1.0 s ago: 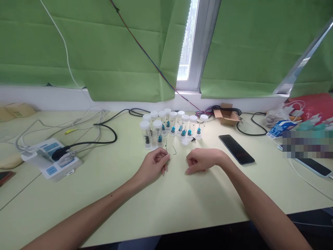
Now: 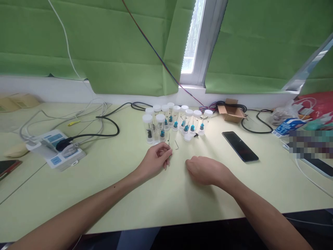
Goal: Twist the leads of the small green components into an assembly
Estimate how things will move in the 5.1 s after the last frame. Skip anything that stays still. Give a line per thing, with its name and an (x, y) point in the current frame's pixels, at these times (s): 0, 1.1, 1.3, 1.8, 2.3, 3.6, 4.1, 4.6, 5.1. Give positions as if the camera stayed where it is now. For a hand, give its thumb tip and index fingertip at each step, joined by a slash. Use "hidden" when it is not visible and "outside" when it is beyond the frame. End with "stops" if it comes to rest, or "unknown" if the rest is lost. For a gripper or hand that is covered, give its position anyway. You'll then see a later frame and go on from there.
small green component with a thin stem: (169, 145) (169, 151) (169, 152) (170, 155) stops
right hand: (196, 170)/(195, 175) (189, 169)/(186, 171) (180, 151)/(181, 157) (172, 150)/(177, 157) (171, 151)/(177, 158) (179, 142)/(180, 145) (180, 146)/(180, 148) stops

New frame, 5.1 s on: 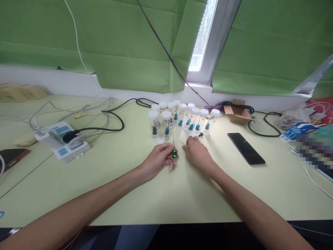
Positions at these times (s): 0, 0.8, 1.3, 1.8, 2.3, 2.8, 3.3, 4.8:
small L-shaped metal hex key: (183, 143) (181, 147) (180, 146) (184, 135) (177, 134) (176, 143) (176, 148) (173, 148)
left hand: (177, 145)/(176, 153) (177, 145)/(176, 154) (177, 145)/(176, 154) (176, 145)/(175, 153) (176, 145)/(175, 152) (175, 145)/(174, 151) (175, 145)/(174, 151) (172, 143)/(169, 152)
right hand: (185, 146)/(187, 146) (188, 144)/(187, 144) (186, 146)/(186, 148) (187, 138)/(187, 139) (187, 136)/(182, 134) (183, 141)/(181, 145) (181, 146)/(180, 151) (178, 149)/(179, 153)

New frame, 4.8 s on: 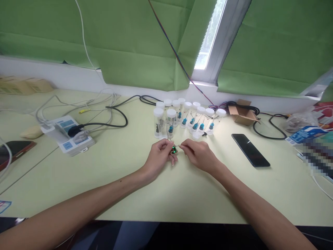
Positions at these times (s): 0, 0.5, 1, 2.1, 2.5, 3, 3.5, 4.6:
left hand: (176, 141)/(173, 150) (177, 141)/(174, 150) (177, 140)/(174, 149) (180, 142)/(178, 147) (183, 148)/(179, 148) (182, 149)/(177, 150) (181, 149)/(180, 149) (182, 152)/(181, 152)

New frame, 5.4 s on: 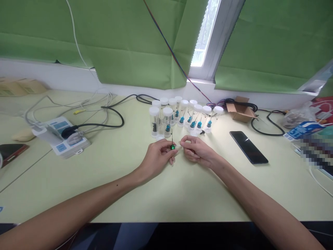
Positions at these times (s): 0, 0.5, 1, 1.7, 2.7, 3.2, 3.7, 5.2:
right hand: (180, 142)/(184, 144) (184, 135)/(183, 140) (185, 137)/(182, 137) (185, 135)/(184, 143) (187, 133)/(186, 139) (188, 134)/(184, 137) (186, 135)/(184, 139) (183, 135)/(186, 146)

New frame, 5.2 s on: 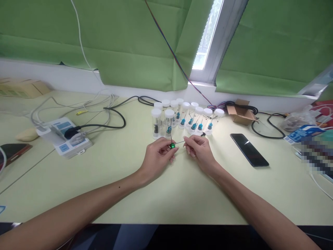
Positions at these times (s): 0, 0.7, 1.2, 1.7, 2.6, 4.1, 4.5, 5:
right hand: (185, 137)/(187, 147) (184, 138)/(183, 141) (186, 137)/(183, 136) (185, 139)/(181, 139) (185, 136)/(184, 143) (182, 142)/(186, 151) (182, 143)/(185, 150) (184, 142)/(181, 140)

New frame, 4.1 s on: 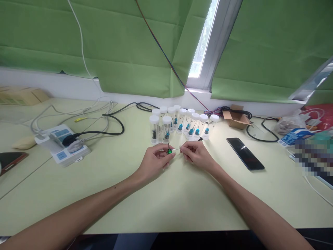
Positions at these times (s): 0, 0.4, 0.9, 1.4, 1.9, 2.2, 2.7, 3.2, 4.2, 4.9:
right hand: (180, 148)/(183, 156) (180, 148)/(183, 155) (182, 147)/(179, 146) (181, 149)/(180, 151) (180, 149)/(183, 154) (180, 147)/(184, 156) (179, 148)/(186, 156) (180, 148)/(182, 143) (180, 148)/(182, 153) (180, 148)/(185, 156)

